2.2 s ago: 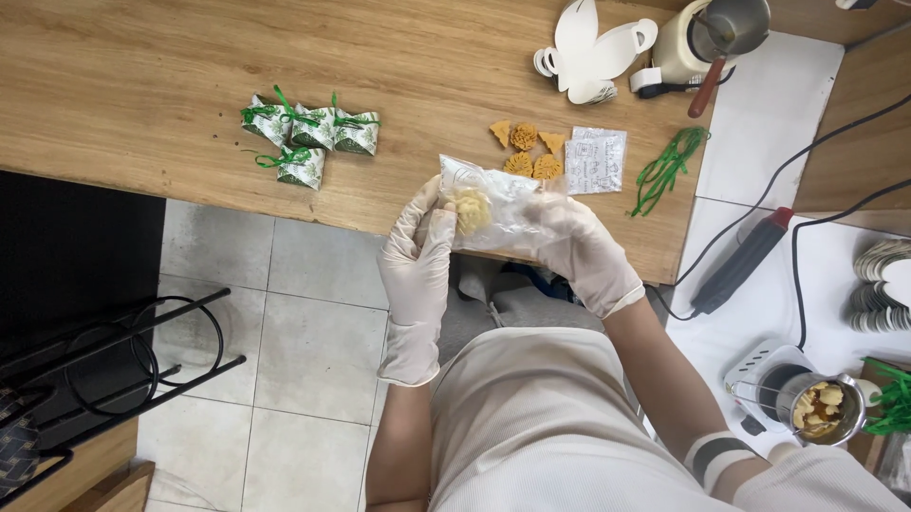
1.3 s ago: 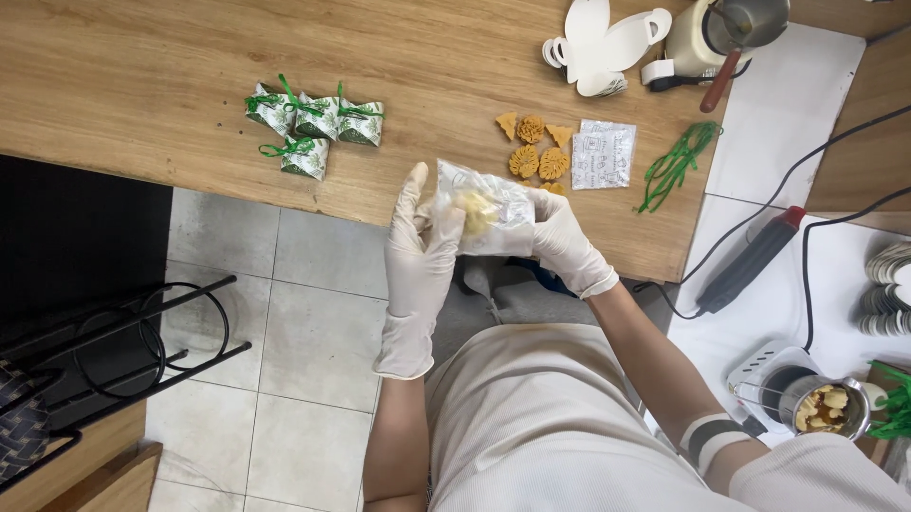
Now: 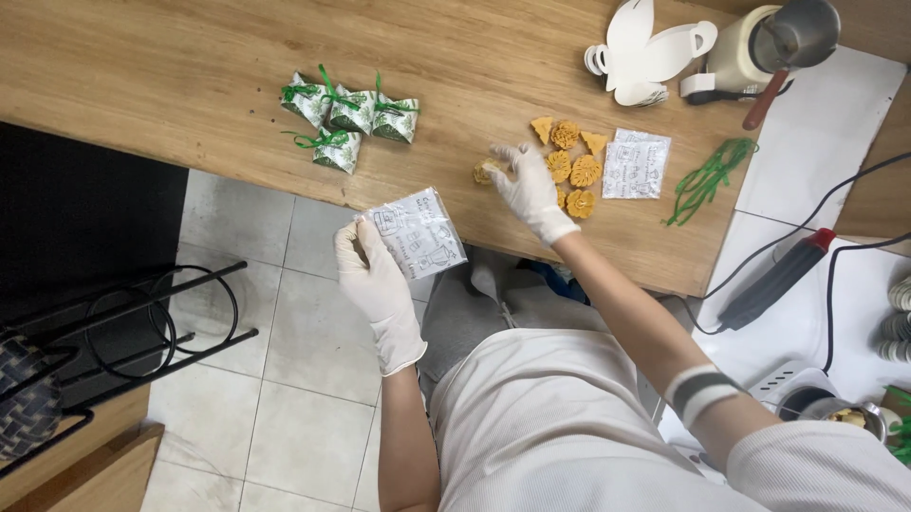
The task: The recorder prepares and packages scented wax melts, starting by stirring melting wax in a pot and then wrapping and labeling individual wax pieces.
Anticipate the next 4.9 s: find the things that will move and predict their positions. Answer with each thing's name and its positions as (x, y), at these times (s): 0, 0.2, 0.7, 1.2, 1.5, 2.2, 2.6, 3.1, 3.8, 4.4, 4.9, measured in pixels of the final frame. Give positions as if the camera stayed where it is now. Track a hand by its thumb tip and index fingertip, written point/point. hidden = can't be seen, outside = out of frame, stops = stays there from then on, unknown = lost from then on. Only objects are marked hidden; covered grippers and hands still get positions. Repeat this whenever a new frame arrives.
flat printed plastic sachet: (416, 235) (446, 226) (539, 228) (630, 181) (630, 160) (632, 153) (652, 159) (640, 156) stops
green and white paper gift box: (396, 119) (396, 119) (396, 119) (396, 119) (396, 119) (396, 119) (396, 119) (396, 119) (449, 194) (513, 187) (522, 179)
green ribbon: (384, 104) (384, 104) (384, 104) (384, 104) (384, 104) (384, 104) (384, 104) (384, 104) (502, 163) (535, 150) (544, 142)
left hand: (366, 224)/(375, 228) (404, 207)/(414, 216) (544, 191)/(538, 194) (619, 218)/(608, 204) (640, 222)/(647, 181) (634, 210)/(638, 185) (477, 176)/(470, 115) (382, 131)/(381, 77) (446, 182)/(466, 150) (543, 179)/(544, 144) (558, 173)/(563, 130)
right hand: (485, 178)/(498, 145) (487, 209)/(480, 207) (582, 221)/(577, 218) (679, 173)/(676, 173) (675, 156)/(689, 143) (659, 173)/(662, 129) (675, 155)/(697, 120) (475, 152)/(472, 130) (540, 134)/(549, 113) (554, 162)/(563, 151) (565, 146)/(568, 144)

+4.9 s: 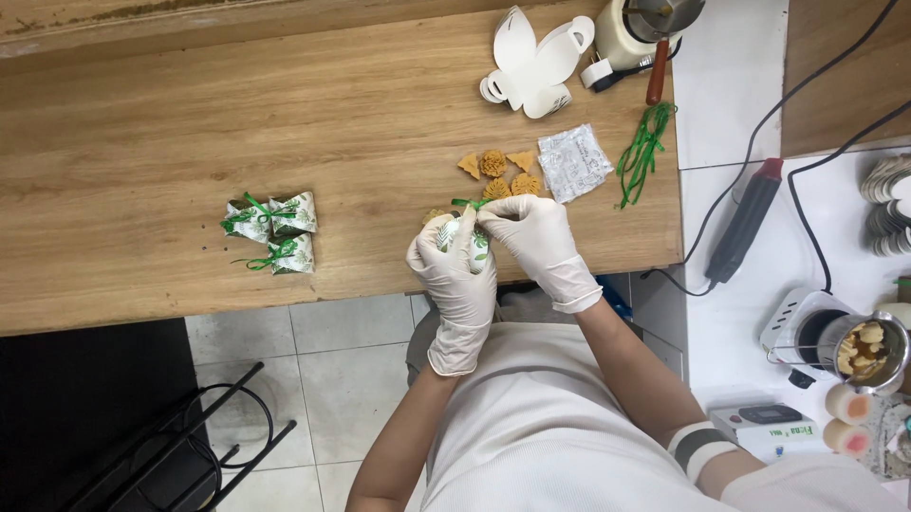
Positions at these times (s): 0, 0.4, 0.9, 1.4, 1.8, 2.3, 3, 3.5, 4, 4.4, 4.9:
green and white paper gift box: (464, 242) (438, 242) (474, 227) (474, 228) (402, 220) (404, 253) (436, 280) (456, 265) (452, 260) stops
green ribbon: (470, 205) (459, 198) (495, 182) (489, 183) (552, 194) (639, 167) (646, 149) stops
left hand: (485, 242)/(472, 209) (454, 239)/(440, 209) (498, 229)/(485, 190) (501, 228)/(490, 189) (430, 219)/(407, 183) (423, 250)/(382, 227) (452, 289)/(413, 267) (411, 301)/(402, 290) (457, 285)/(430, 273) (449, 290)/(429, 276) (428, 286)/(422, 280)
right hand: (482, 217)/(484, 211) (489, 201)/(489, 195) (498, 208)/(499, 199) (498, 201)/(500, 193) (620, 193)/(625, 184) (680, 158)/(683, 153) (499, 262)/(475, 237) (446, 268)/(442, 260) (442, 277)/(447, 270) (439, 284)/(442, 260) (455, 265)/(461, 278)

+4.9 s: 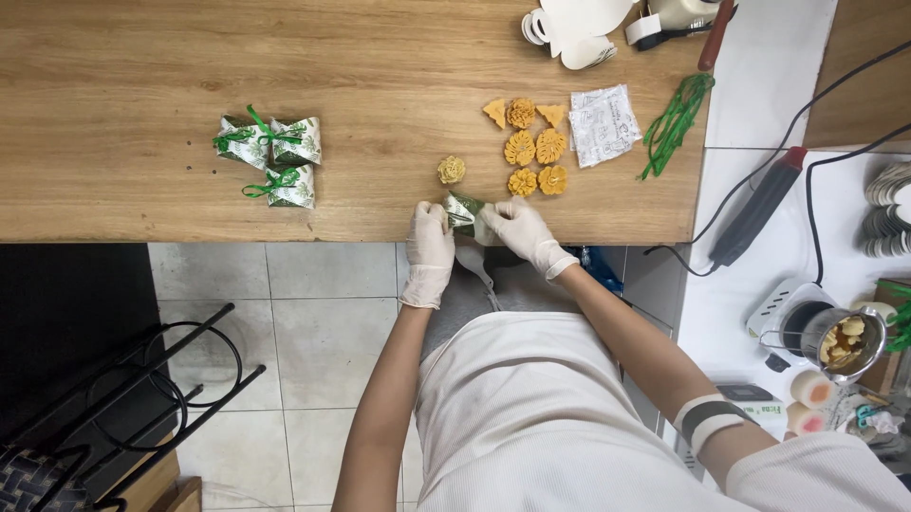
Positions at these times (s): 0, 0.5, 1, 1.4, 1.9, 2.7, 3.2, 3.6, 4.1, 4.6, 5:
green and white paper gift box: (464, 215) (449, 221) (450, 216) (449, 218) (450, 217) (459, 206) (618, 156) outside outside stops
wax melt sealed in printed wrapper: hidden hidden hidden hidden hidden hidden (465, 228) (454, 210) (423, 173) (429, 106) (420, 108)
left hand: (447, 231)/(443, 223) (478, 251)/(476, 250) (455, 232)/(452, 220) (456, 240)/(450, 226) (451, 235)/(448, 229) (479, 225)/(450, 174) (498, 240)/(476, 191) (489, 219)/(452, 179) (447, 188)/(409, 154) (455, 135)/(405, 69) (391, 141)/(345, 124)
right hand: (479, 211)/(482, 227) (472, 227)/(467, 213) (462, 224)/(464, 217) (465, 229)/(458, 212) (459, 231)/(453, 208) (513, 223)/(504, 206) (689, 202)/(690, 174) (653, 46)/(666, 34) (624, 58)/(635, 38) (607, 179)/(621, 152) (542, 187)/(556, 155)

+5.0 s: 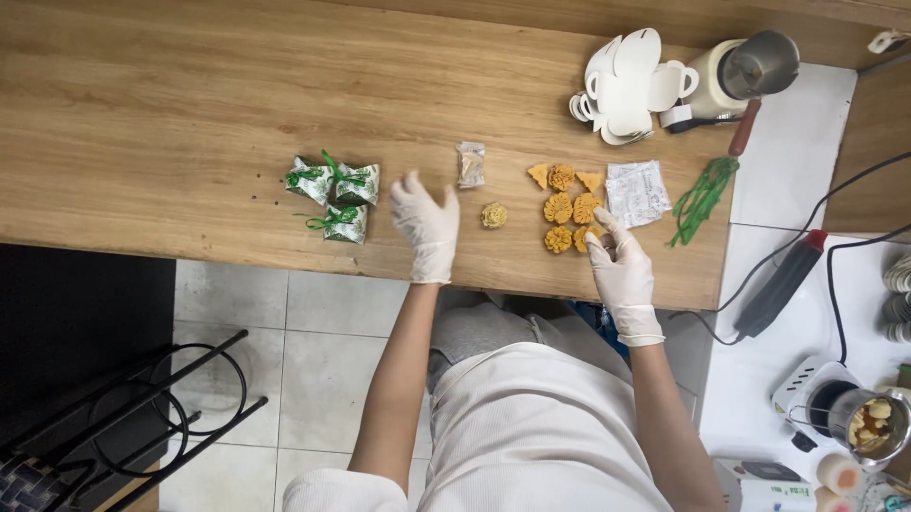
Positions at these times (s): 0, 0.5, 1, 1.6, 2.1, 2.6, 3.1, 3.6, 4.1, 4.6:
green and white paper gift box: (357, 183) (366, 178) (512, 223) (551, 254) (582, 271) (582, 265) (610, 272) (525, 248) (523, 273) (521, 283)
green ribbon: (339, 174) (355, 166) (525, 193) (579, 207) (584, 223) (602, 221) (635, 237) (715, 265) (728, 197) (720, 204)
left hand: (448, 188)/(411, 170) (385, 193)/(335, 170) (535, 246)/(512, 191) (589, 269)/(559, 223) (600, 286)/(587, 243) (630, 281)/(622, 234) (659, 296)/(667, 247) (570, 263)/(562, 223) (577, 286)/(535, 248) (565, 299)/(521, 270)
right hand: (589, 241)/(603, 214) (516, 260)/(515, 230) (545, 225)/(559, 189) (648, 191)/(652, 176) (614, 251)/(606, 239) (636, 253)/(642, 238) (678, 262)/(683, 250) (792, 276)/(798, 268) (771, 193)/(771, 189) (752, 170)/(763, 162)

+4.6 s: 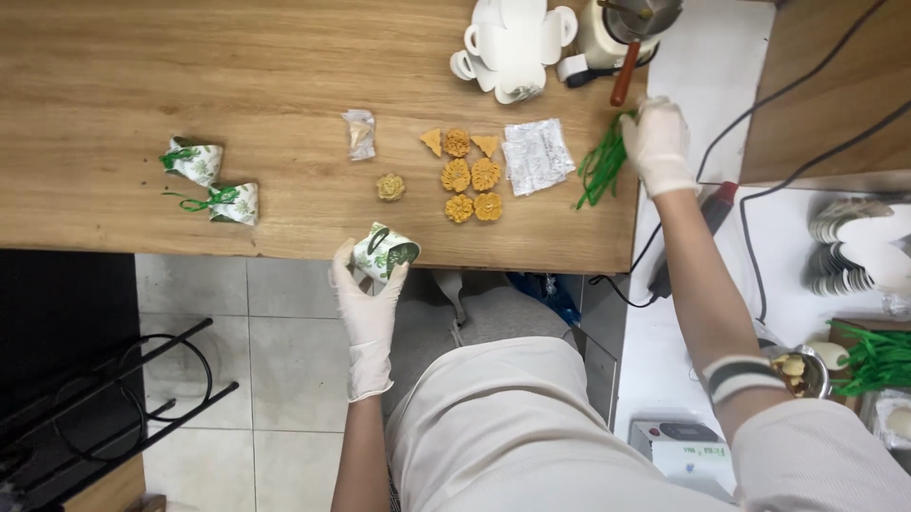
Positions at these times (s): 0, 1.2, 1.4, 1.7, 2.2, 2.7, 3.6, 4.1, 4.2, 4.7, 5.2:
green and white paper gift box: (383, 253) (367, 234) (364, 235) (365, 233) (364, 230) (344, 233) (364, 236) (374, 233) (371, 235) (521, 23) (512, 34)
wax melt sealed in printed wrapper: hidden hidden hidden hidden hidden hidden hidden hidden hidden (316, 243) (325, 226)
left hand: (404, 267)/(352, 239) (360, 248)/(343, 234) (357, 249)/(339, 235) (355, 245)/(341, 234) (320, 237)/(316, 230) (350, 253)/(334, 248) (348, 250)/(342, 242) (373, 258)/(345, 218) (369, 257)/(346, 231) (306, 243)/(299, 227) (321, 226)/(313, 223)
right hand: (624, 119)/(638, 110) (341, 235)/(349, 212) (339, 240)/(338, 211) (339, 239)/(340, 215) (365, 234)/(371, 220) (340, 249)/(336, 240) (352, 241)/(360, 231) (406, 246)/(396, 229) (405, 246)/(396, 229) (507, 100)/(514, 86) (477, 82)/(509, 63)

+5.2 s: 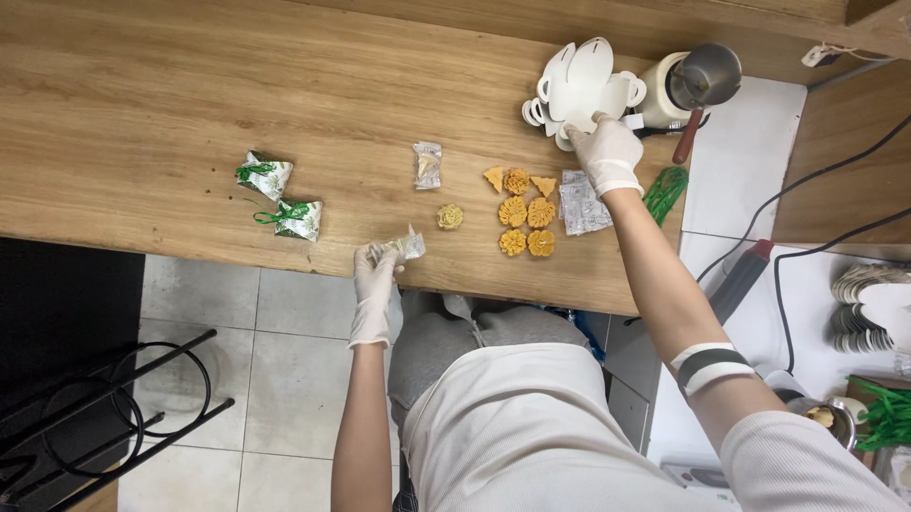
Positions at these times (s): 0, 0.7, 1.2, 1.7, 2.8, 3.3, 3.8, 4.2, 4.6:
green and white paper gift box: (588, 88) (584, 93) (570, 101) (582, 96) stops
green and white paper gift box: (299, 219) (299, 219) (299, 219) (306, 218) (475, 271) (492, 264) (528, 261) (532, 254) (553, 261)
green ribbon: (278, 215) (278, 215) (278, 215) (287, 212) (508, 220) (496, 224) (546, 219) (561, 215) (576, 231)
wax melt sealed in printed wrapper: (397, 249) (379, 195) (398, 163) stops
left hand: (393, 248)/(384, 245) (381, 215)/(355, 196) (378, 189)/(356, 161) (329, 216)/(286, 217) (492, 285)/(468, 235) (522, 278)/(485, 230) (543, 278)/(531, 229) (560, 263)/(546, 219) (577, 276)/(580, 236)
right hand: (567, 129)/(597, 115) (538, 119)/(532, 90) (530, 143)/(542, 84) (502, 223)/(504, 188) (554, 172)/(550, 165) (505, 255)/(514, 241) (556, 237)/(573, 219) (597, 238)/(606, 232) (590, 248)/(595, 241)

